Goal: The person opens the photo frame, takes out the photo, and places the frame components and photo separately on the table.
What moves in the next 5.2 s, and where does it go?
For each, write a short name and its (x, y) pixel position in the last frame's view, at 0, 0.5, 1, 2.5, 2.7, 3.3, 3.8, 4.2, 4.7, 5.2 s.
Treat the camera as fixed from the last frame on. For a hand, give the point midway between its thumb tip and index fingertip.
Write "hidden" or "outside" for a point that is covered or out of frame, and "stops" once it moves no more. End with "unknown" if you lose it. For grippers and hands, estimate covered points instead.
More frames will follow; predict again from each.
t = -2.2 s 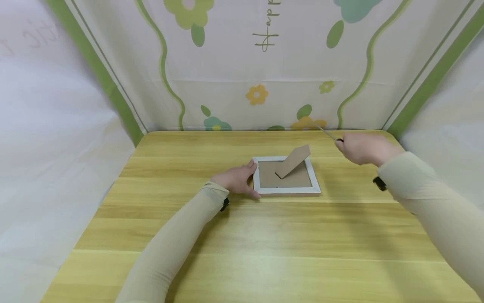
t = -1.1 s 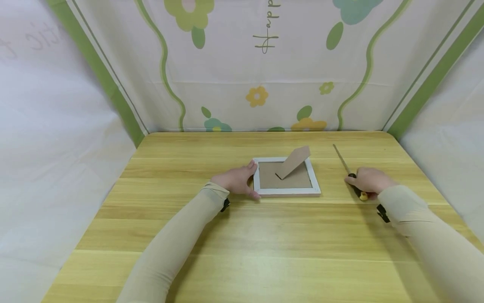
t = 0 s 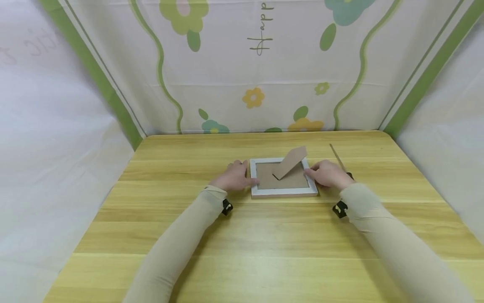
pink photo frame: (284, 178) (283, 178) (280, 174) (276, 172) (278, 168) (278, 172) (272, 183) (271, 176) (291, 151) (294, 150)
brown backing board with stand: (283, 176) (283, 176) (280, 173) (289, 201) stops
photo print of a potted plant: hidden hidden hidden (276, 170) (278, 168) (277, 172) (270, 185) stops
clear cover sheet: hidden hidden hidden (276, 170) (278, 168) (277, 172) (270, 185) stops
left hand: (255, 174) (257, 184) (255, 169) (255, 166) (257, 166) (256, 167) (250, 183) (249, 175) (249, 165) (247, 173)
right hand: (309, 173) (306, 178) (304, 172) (305, 171) (312, 158) (306, 160) (298, 174) (299, 166) (320, 147) (320, 144)

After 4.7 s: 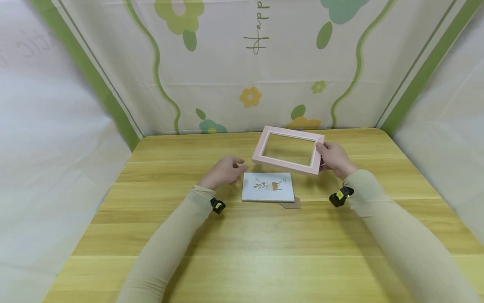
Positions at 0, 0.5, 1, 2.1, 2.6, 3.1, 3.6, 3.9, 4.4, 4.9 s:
clear cover sheet: (268, 187) (268, 187) (268, 187) (268, 187) (267, 186) (266, 184) (264, 183) (263, 182) (257, 161) (246, 153)
left hand: (247, 165) (245, 173) (244, 174) (245, 178) (251, 182) (248, 183) (248, 181) (246, 182) (243, 163) (232, 149)
right hand: (317, 146) (317, 143) (322, 156) (304, 157) (315, 159) stops

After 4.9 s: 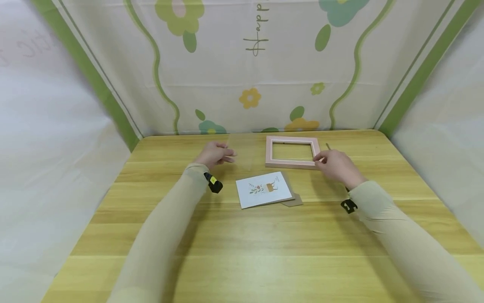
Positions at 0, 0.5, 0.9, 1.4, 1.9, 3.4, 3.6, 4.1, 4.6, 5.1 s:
photo print of a potted plant: (264, 189) (264, 189) (264, 189) (264, 189) (264, 189) (259, 193) (257, 193) (255, 179) (305, 172) (314, 200)
left hand: (231, 149) (230, 162) (230, 162) (226, 153) (225, 168) (216, 193) (217, 192) (217, 188) (227, 185) (247, 193)
right hand: (316, 162) (311, 164) (310, 166) (307, 166) (299, 167) (257, 188) (255, 187) (263, 167) (317, 168) (331, 198)

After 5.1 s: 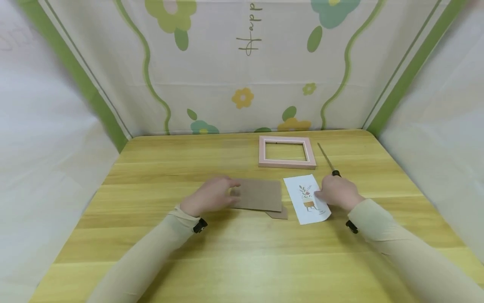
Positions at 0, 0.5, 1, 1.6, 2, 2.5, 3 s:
brown backing board with stand: (256, 195) (257, 195) (255, 196) (252, 172) (248, 193) (244, 202) hidden
left hand: (241, 193) (255, 207) (252, 209) (243, 172) (234, 191) (227, 206) unknown
right hand: (324, 196) (322, 192) (321, 184) (325, 173) (322, 170) (315, 173) unknown

